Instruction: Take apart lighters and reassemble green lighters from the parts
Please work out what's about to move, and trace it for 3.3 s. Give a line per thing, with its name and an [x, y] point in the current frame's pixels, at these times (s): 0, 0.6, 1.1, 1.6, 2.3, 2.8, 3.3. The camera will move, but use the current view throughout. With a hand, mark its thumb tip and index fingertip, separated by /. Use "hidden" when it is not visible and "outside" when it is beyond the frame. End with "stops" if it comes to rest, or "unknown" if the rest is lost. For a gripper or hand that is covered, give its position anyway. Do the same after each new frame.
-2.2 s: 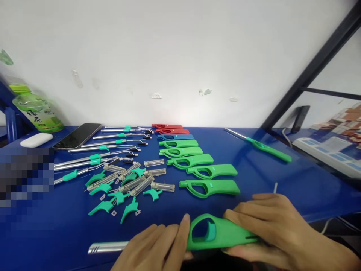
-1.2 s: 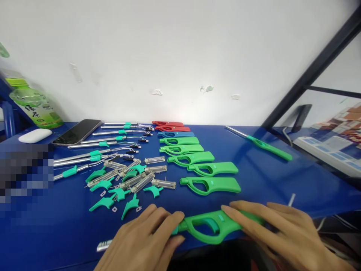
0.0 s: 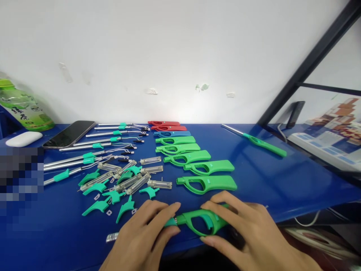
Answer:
green lighter upper shell half: [213, 219] [262, 173] [252, 181] [256, 182] stops
green lighter lower shell half: [212, 227] [218, 218] [221, 218] [218, 219] [221, 218] [219, 214] [207, 226]
metal lighter nozzle tube: [116, 236] [121, 235] [140, 229] [135, 233] [145, 226] [142, 227] [120, 236]
teal lighter trigger: [206, 221] [207, 220] [207, 220] [204, 217] [165, 201] stops
clear lighter fuel tank: hidden [229, 210] [229, 210] [225, 212] [227, 212] [252, 196] [210, 216]
left hand: [172, 222]/[181, 205] [166, 223]/[182, 215] [188, 217]/[198, 218] [178, 217]/[187, 211] [195, 217]/[209, 206] [188, 214]/[205, 206] [179, 223]/[192, 215]
right hand: [207, 232]/[203, 210] [253, 183]/[247, 170] [250, 200]/[242, 192] [239, 213]/[228, 207] [241, 215]/[229, 208] [260, 201]/[252, 194] [229, 227]/[215, 212]

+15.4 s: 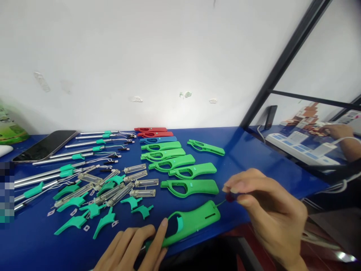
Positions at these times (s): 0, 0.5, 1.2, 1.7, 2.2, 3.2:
green long-nozzle lighter: hidden hidden [169, 243] [171, 236] stops
small purple screwdriver: [230, 197] [230, 193] [224, 197] [239, 194] [242, 196] [244, 197]
right hand: [232, 193]/[233, 192] [239, 191]/[235, 194] [237, 190]/[232, 178] [249, 188]/[239, 182] [247, 191]/[237, 189] [242, 195]/[234, 191]

